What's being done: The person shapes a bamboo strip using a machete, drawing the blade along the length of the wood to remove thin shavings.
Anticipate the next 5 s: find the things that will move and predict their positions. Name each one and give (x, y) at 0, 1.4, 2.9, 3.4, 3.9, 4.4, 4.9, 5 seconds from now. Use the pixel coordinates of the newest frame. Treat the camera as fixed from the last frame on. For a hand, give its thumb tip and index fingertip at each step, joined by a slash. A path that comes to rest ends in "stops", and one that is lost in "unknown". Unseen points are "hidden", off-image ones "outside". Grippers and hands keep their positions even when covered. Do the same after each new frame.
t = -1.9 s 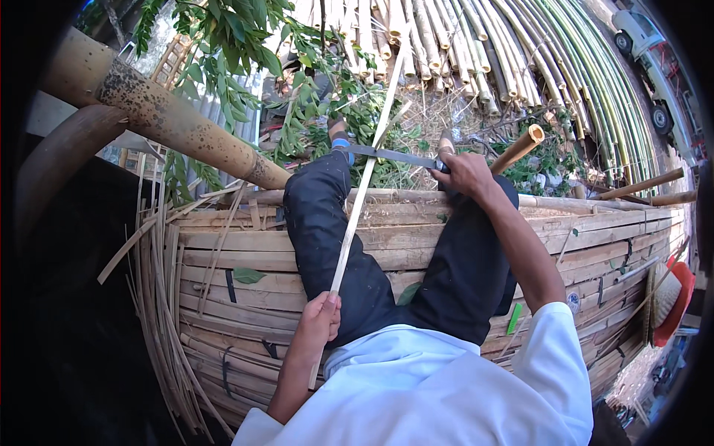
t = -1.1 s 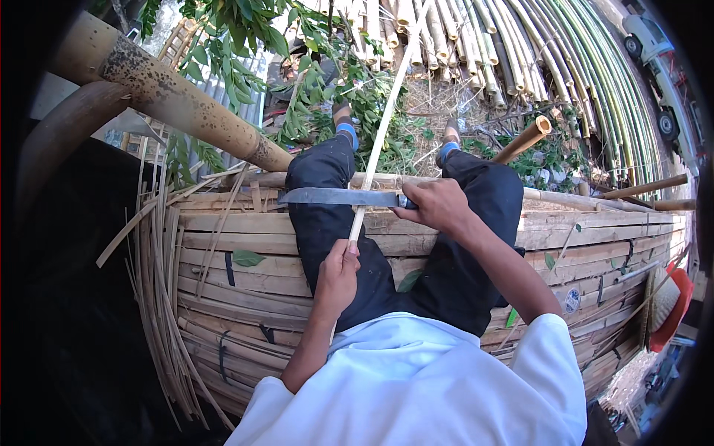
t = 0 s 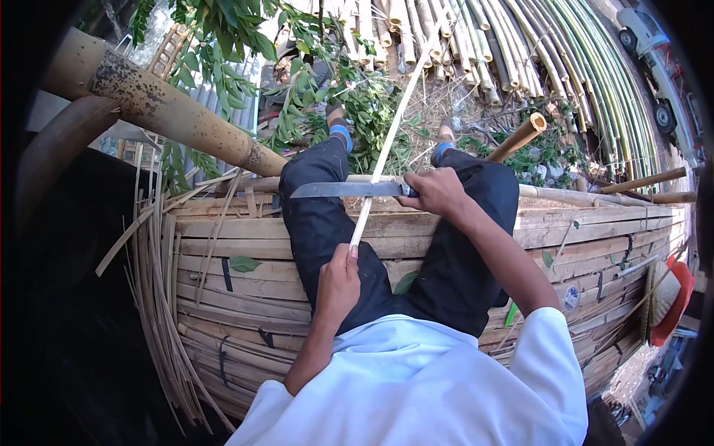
machete with black handle: (359, 190) (359, 128) (368, 183) (440, 114) (364, 192) (381, 183) (430, 126) (401, 142)
long pale bamboo strip: (376, 176) (368, 188) (386, 170) (390, 180) (397, 177) (400, 173) (394, 178) (386, 179)
left hand: (353, 244)/(352, 252) (356, 259)/(357, 262) (346, 268)/(344, 276) (334, 295)/(336, 308) (358, 265)/(358, 275) (357, 273)/(356, 284) (340, 297)/(341, 309) (338, 296)/(340, 309)
right hand: (397, 194)/(417, 181) (359, 194)/(370, 208) (416, 195)/(443, 188) (460, 143)/(481, 150) (408, 203)/(436, 196) (422, 191)/(451, 182) (457, 146)/(479, 152) (440, 166)/(463, 168)

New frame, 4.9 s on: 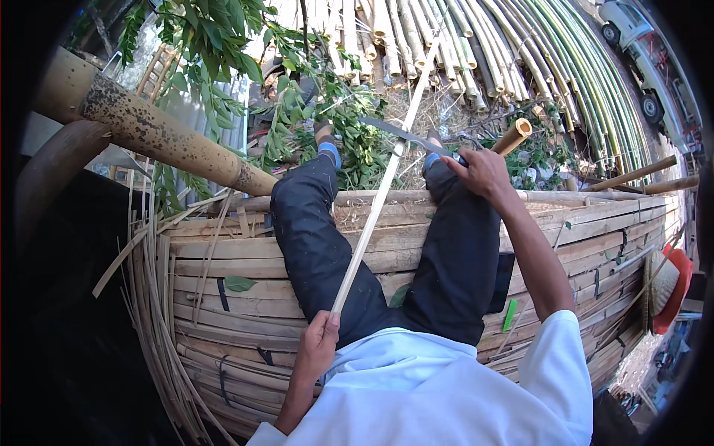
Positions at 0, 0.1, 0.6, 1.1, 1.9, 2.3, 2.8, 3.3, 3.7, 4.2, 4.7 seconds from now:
machete with black handle: (415, 139) (387, 157) (361, 177) (365, 214) (440, 137) (366, 170) (396, 137) (349, 203) (376, 189) (397, 172) (381, 187)
long pale bamboo strip: (382, 194) (374, 195) (395, 199) (389, 197) (389, 210) (383, 213) (385, 208) (387, 200) (389, 194) (380, 197) (380, 202)
left hand: (335, 314)/(337, 325) (333, 313)/(335, 325) (345, 304)/(343, 312) (343, 303)/(342, 304) (328, 330)/(326, 329) (334, 318)/(331, 321) (332, 307)/(334, 316) (347, 270)/(343, 289) (343, 280)/(335, 298) (329, 301)/(325, 321) (327, 308)/(323, 326)
right hand: (443, 158)/(465, 162) (426, 179)/(450, 179) (399, 209)/(419, 206) (406, 229)/(434, 222) (461, 154)/(483, 161) (391, 201)/(415, 198) (379, 190)/(385, 209) (392, 230)/(411, 221) (423, 207)/(451, 203) (442, 188)/(467, 182) (424, 201)/(451, 195)

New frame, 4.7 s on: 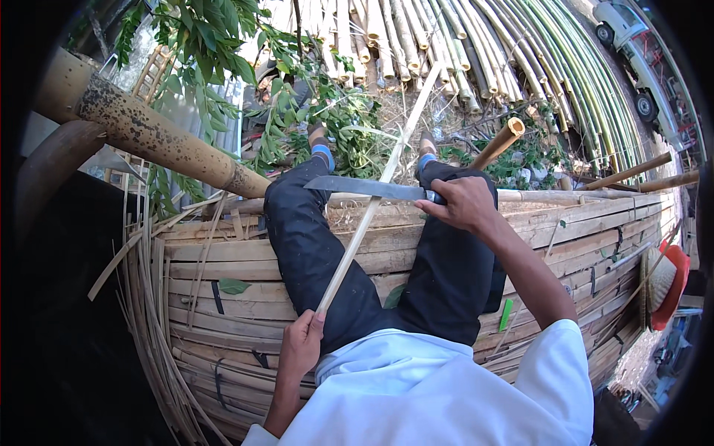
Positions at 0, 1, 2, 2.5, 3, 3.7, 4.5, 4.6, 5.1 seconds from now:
machete with black handle: (375, 188) (382, 148) (391, 113) (406, 104) (436, 105) (349, 192) (374, 164) (390, 144) (385, 141)
long pale bamboo strip: (374, 203) (358, 204) (346, 193) (379, 186) (372, 200) (357, 218) (346, 225) (346, 231) (348, 234)
left hand: (322, 310)/(318, 328) (300, 333)/(303, 351) (313, 314)/(318, 328) (328, 299)/(330, 314) (323, 302)/(326, 317) (320, 296)/(319, 302) (303, 321)/(302, 324) (296, 327)/(295, 330) (303, 325)/(302, 330)
right hand: (417, 201)/(446, 195) (425, 164)/(455, 156) (413, 139)/(434, 151) (398, 150)/(424, 130) (420, 120)/(432, 121) (385, 197)/(407, 194) (413, 175)/(440, 170) (426, 156)/(452, 157) (418, 159)/(440, 162)

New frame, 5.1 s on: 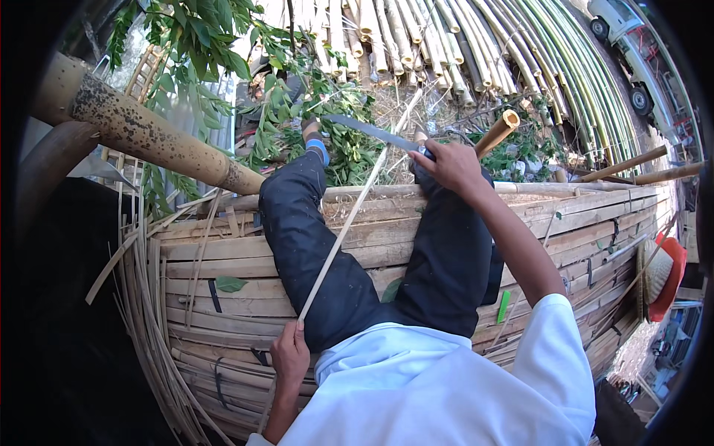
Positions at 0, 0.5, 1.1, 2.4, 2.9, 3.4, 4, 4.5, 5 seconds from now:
machete with black handle: (382, 135) (431, 149) (408, 167) (417, 156) (437, 166) (438, 139) (424, 142) (447, 142) (376, 153)
long pale bamboo strip: (345, 227) (289, 202) (291, 199) (288, 196) (289, 195) (286, 196) (280, 194) (304, 188) (361, 215)
left hand: (301, 320)/(300, 325) (292, 299)/(297, 314) (302, 298)/(305, 310) (301, 284)/(303, 302) (300, 282)/(302, 300) (300, 280)/(302, 298) (295, 279)/(300, 296) (299, 266)/(310, 282) (345, 252)/(352, 272)
right hand: (415, 152)/(436, 155) (435, 149)/(441, 148) (417, 168)/(418, 169) (432, 156)/(432, 151) (453, 163)/(450, 157) (454, 148)/(451, 147) (446, 143)/(445, 140) (455, 189)/(467, 187) (380, 212)/(387, 215)

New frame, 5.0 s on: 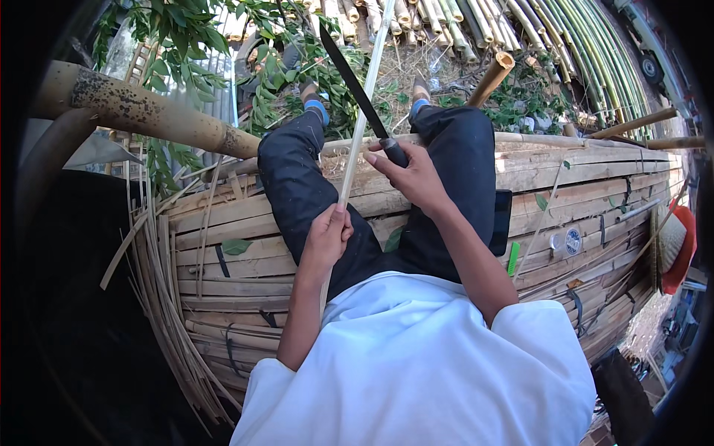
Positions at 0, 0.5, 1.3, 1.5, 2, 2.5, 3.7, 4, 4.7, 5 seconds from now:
machete with black handle: (361, 98) (412, 83) (314, 201) (311, 202) (313, 206) (360, 132) (318, 179) (373, 103) (343, 114) (353, 112)
long pale bamboo strip: (353, 162) (383, 162) (358, 166) (355, 166) (352, 166) (342, 173) (340, 162) (344, 165) (332, 166) (337, 168)
left hand: (338, 200)/(348, 221) (343, 238)/(351, 246) (339, 217)/(349, 222) (338, 215)/(348, 218) (335, 216)/(337, 213) (319, 247)/(322, 256) (322, 227)/(323, 231) (316, 254)/(318, 258) (314, 256)/(320, 270) (315, 261)/(318, 272)
right hand: (370, 156)/(379, 159) (392, 122)/(393, 134) (355, 226)/(375, 213) (354, 219)/(376, 209) (354, 214)/(382, 202) (394, 148)/(420, 151) (359, 183)/(388, 171) (393, 127)/(420, 133) (373, 132)/(402, 137) (385, 125)/(410, 126)

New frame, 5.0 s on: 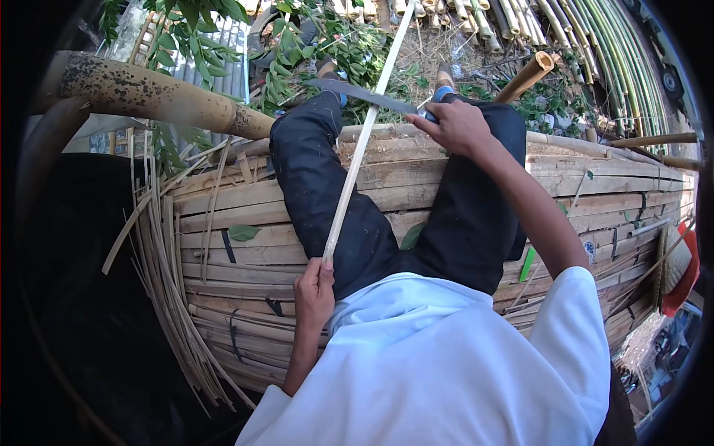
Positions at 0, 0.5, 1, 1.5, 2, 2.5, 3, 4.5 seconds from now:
machete with black handle: (377, 99) (397, 67) (379, 98) (423, 51) (416, 49) (359, 110) (338, 176) (334, 167)
long pale bamboo strip: (357, 158) (365, 158) (366, 161) (379, 150) (378, 142) (351, 145) (359, 134) (351, 134)
left hand: (329, 257)/(331, 267) (331, 265)/(332, 272) (332, 277)/(332, 285) (333, 272)/(334, 281) (332, 270)/(334, 281) (325, 249)/(334, 266) (342, 191)/(350, 214) (324, 231)/(331, 254)
right hand: (412, 116)/(438, 118) (420, 90)/(447, 97) (416, 108)/(441, 112) (440, 64)/(460, 78) (434, 67)/(455, 81) (394, 123)/(416, 125) (380, 175)/(402, 158) (376, 165)/(397, 148)

